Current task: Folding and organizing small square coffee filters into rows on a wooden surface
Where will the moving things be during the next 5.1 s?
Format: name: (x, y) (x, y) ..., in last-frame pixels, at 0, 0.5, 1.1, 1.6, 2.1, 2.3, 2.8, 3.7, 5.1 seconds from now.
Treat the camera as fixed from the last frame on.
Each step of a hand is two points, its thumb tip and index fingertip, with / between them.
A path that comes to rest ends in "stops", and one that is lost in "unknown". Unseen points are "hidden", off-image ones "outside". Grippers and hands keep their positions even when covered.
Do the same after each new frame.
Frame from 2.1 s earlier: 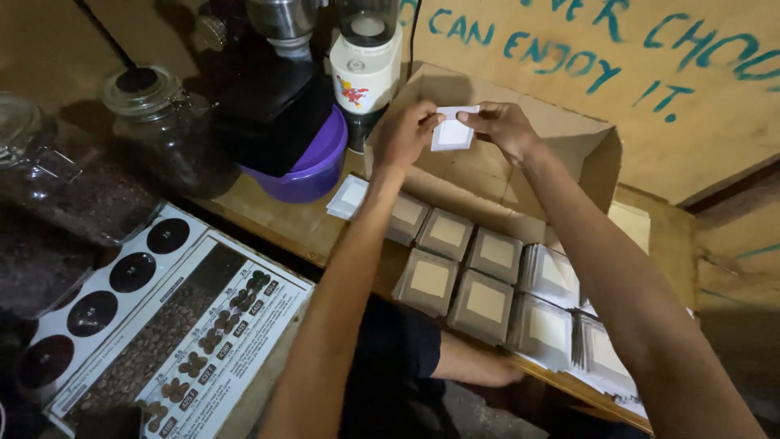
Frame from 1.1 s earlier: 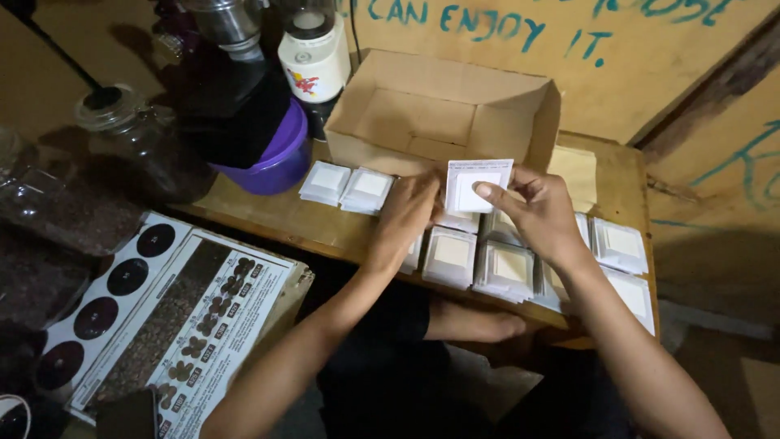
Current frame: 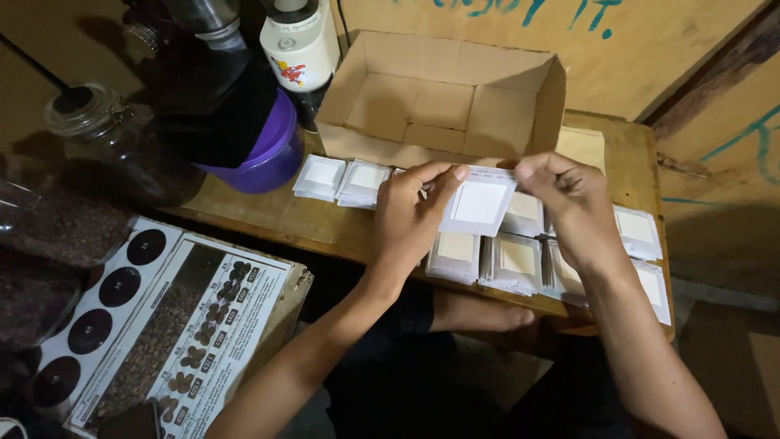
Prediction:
white square coffee filter: (478, 201) (480, 217) (492, 215) (502, 220) (487, 190) (488, 190) (517, 165) (511, 155) (491, 177)
left hand: (464, 170)/(470, 174) (487, 187)/(480, 186) (478, 182)/(477, 179) (467, 176)/(480, 192) (479, 191)/(476, 190) (481, 192)/(477, 191) (487, 200)/(470, 179) (456, 180)/(450, 170) (460, 202)/(462, 177)
right hand: (516, 169)/(511, 175) (490, 193)/(494, 191) (498, 201)/(503, 197) (516, 198)/(519, 207) (501, 214)/(497, 225) (502, 211)/(498, 193) (521, 173)/(524, 166) (529, 173)/(539, 161) (513, 189)/(514, 182)

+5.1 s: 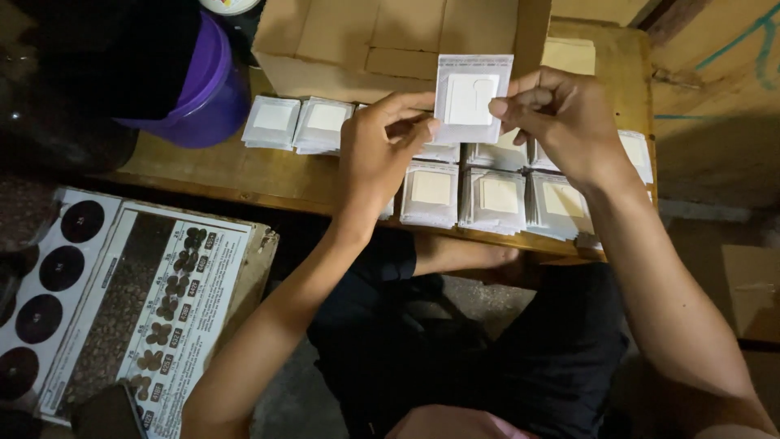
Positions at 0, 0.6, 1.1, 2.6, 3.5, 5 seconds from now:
white square coffee filter: (470, 99) (448, 115) (441, 131) stops
brown paper sachet: (569, 56) (569, 56) (569, 56) (569, 56) (569, 56) (622, 84)
left hand: (434, 133)/(435, 101) (419, 138)/(417, 112) (409, 140)/(418, 127) (404, 102)/(390, 132) (455, 166)/(459, 146) (604, 126)/(551, 110)
right hand: (497, 112)/(498, 102) (472, 135)/(486, 74) (462, 155)/(455, 104) (520, 121)/(519, 118) (611, 120)/(617, 108) (629, 127)/(667, 71)

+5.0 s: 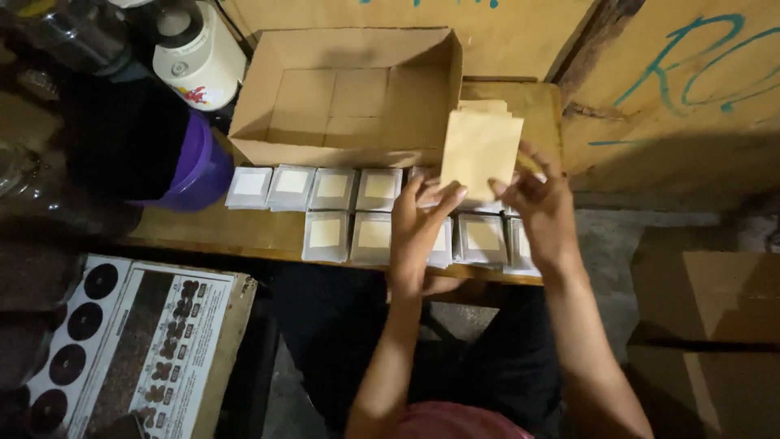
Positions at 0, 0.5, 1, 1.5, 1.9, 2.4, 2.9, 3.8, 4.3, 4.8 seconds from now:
brown paper sachet: (480, 155) (466, 213) (414, 217) (416, 218) (413, 224) (422, 224) (427, 224) (424, 238) (442, 221) (390, 222)
left hand: (468, 188)/(446, 170) (445, 234)/(433, 232) (405, 214)/(398, 211) (400, 212)/(403, 217) (415, 227)/(403, 220) (404, 226)/(396, 227) (417, 227)/(404, 223) (386, 224)/(390, 224) (409, 239)/(401, 226) (403, 227)/(372, 191)
right hand: (492, 185)/(520, 139) (480, 205)/(484, 202) (448, 214)/(456, 195) (451, 219)/(469, 194) (442, 227)/(458, 213) (448, 229)/(456, 226) (453, 231)/(457, 231) (463, 235)/(452, 239) (483, 222)/(471, 234) (403, 260)/(413, 260)

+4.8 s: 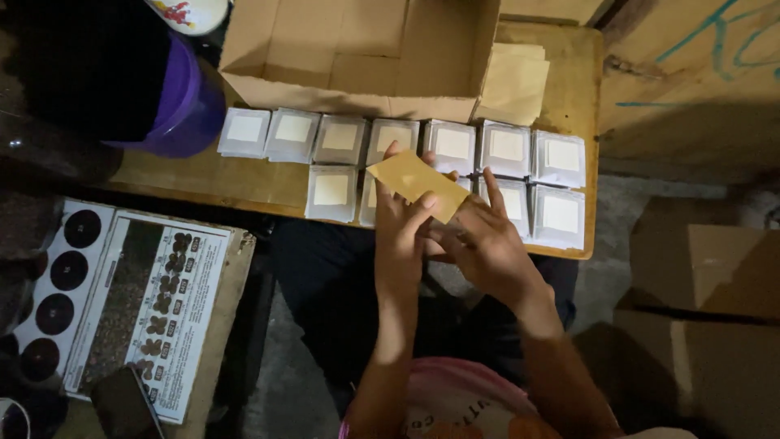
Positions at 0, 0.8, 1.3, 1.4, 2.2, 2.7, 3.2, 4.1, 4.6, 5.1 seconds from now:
brown paper sachet: (418, 185) (415, 178) (423, 181) (425, 181) (443, 181) (498, 177) (528, 193) (534, 199) (531, 204) (601, 195)
white square coffee filter: (559, 216) (559, 216) (559, 216) (555, 214) (601, 207) (610, 214) (634, 241) hidden hidden hidden
left hand: (435, 194)/(395, 146) (431, 186)/(394, 148) (437, 196)/(398, 146) (439, 197)/(400, 149) (440, 183)/(413, 153) (498, 162)/(450, 152) (536, 187)/(480, 156) (532, 195)/(490, 170) (512, 193)/(492, 176) (556, 192)/(517, 143)
right hand: (429, 229)/(442, 230) (538, 213)/(535, 207) (559, 221)/(585, 217) (558, 224)/(586, 216) (599, 211)/(600, 197) (557, 221)/(594, 209) (563, 223)/(584, 222) (561, 220)/(566, 221) (548, 231)/(585, 219) (578, 202)/(595, 189)

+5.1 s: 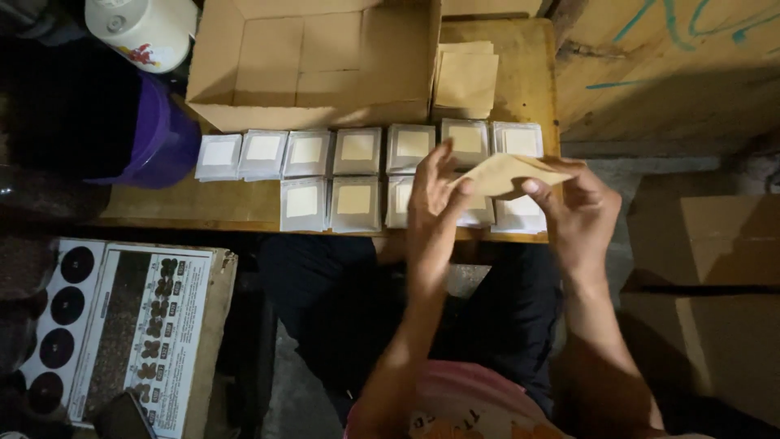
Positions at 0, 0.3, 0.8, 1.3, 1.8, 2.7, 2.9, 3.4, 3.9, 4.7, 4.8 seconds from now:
brown paper sachet: (509, 174) (484, 151) (446, 72) outside outside outside outside outside stops
brown paper sachet: (467, 82) (467, 82) (467, 82) (467, 82) (467, 82) (467, 82) (467, 82) (467, 82) (467, 82) (468, 165) (466, 170)
left hand: (478, 177)/(452, 137) (472, 146)/(463, 140) (409, 55)/(404, 45) outside outside outside outside outside (428, 56)/(422, 36) (450, 129)/(426, 173) (447, 143)/(422, 178)
right hand: (521, 186)/(536, 172) (518, 133)/(514, 137) (484, 49)/(485, 44) outside outside outside outside (486, 20)/(493, 11) (503, 73)/(519, 59) (506, 160)/(507, 160) (503, 163)/(508, 157)

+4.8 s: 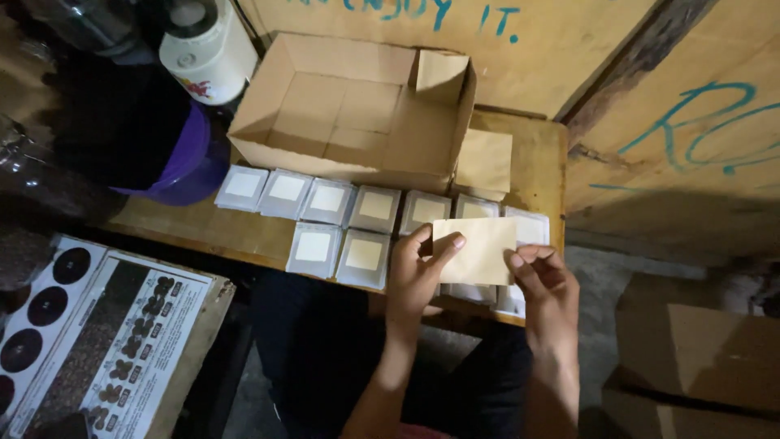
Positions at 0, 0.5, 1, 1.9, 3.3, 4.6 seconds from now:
brown paper sachet: (474, 250) (467, 261) (465, 269) (455, 261) (465, 266) (463, 260)
left hand: (470, 238)/(442, 263) (440, 245)/(441, 248) (428, 245)/(445, 246) (432, 248)/(430, 265) (461, 273)/(442, 255) (457, 268)/(440, 255)
right hand: (513, 257)/(518, 252) (495, 276)/(514, 254) (485, 286)/(494, 264) (484, 270)/(506, 245) (479, 272)/(487, 276) (477, 280)/(489, 269)

